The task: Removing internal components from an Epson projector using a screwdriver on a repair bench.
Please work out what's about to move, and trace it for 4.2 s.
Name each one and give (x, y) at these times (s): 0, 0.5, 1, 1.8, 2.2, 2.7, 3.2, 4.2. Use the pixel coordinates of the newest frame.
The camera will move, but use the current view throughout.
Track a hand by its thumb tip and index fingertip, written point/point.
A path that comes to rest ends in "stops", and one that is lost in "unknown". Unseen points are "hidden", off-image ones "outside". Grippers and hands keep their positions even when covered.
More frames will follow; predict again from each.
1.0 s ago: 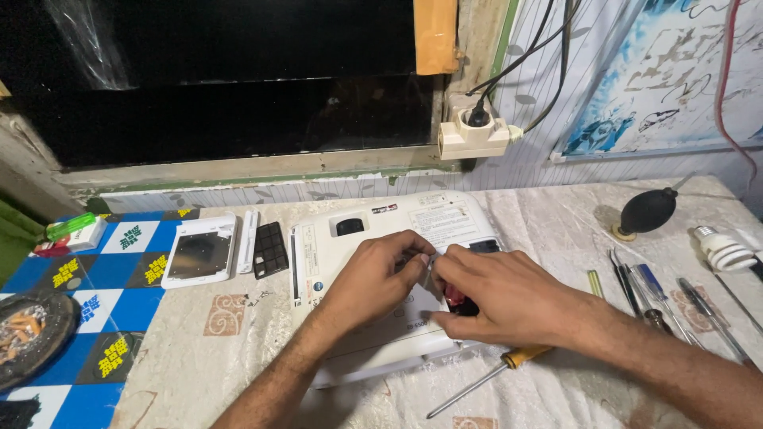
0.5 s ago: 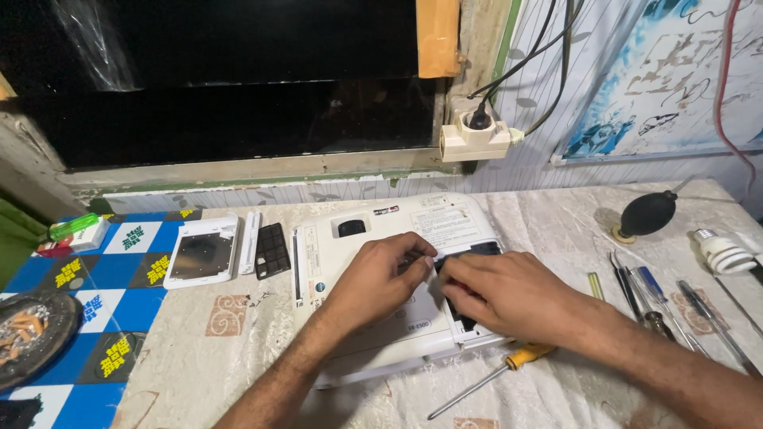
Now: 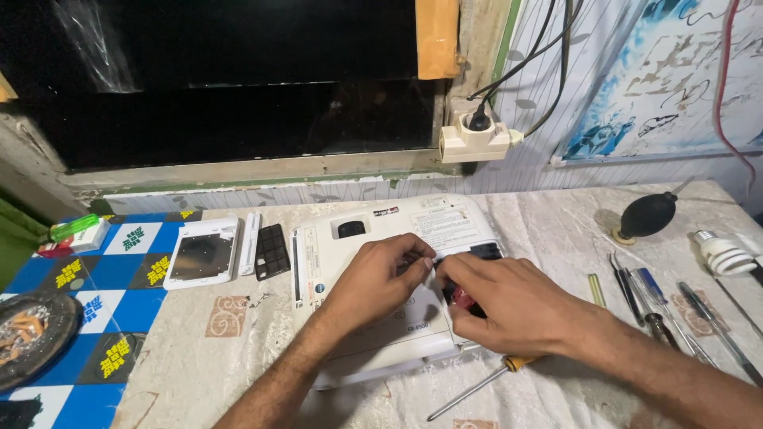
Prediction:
red-handled screwdriver: (460, 297) (452, 286) (459, 293) (471, 270) (463, 253) (459, 252) (451, 258) (583, 298)
left hand: (428, 261)/(432, 261) (430, 261)/(433, 261) (431, 261)/(434, 261) (429, 261)/(431, 259) (428, 257)/(432, 259) (427, 257)/(431, 260) (423, 253)/(425, 256) (476, 321)/(452, 282)
right hand: (447, 309)/(458, 295) (450, 302)/(459, 292) (444, 306)/(462, 295) (468, 289)/(461, 265) (460, 267)/(450, 242) (457, 266)/(447, 240) (458, 264)/(433, 258) (575, 309)/(569, 302)

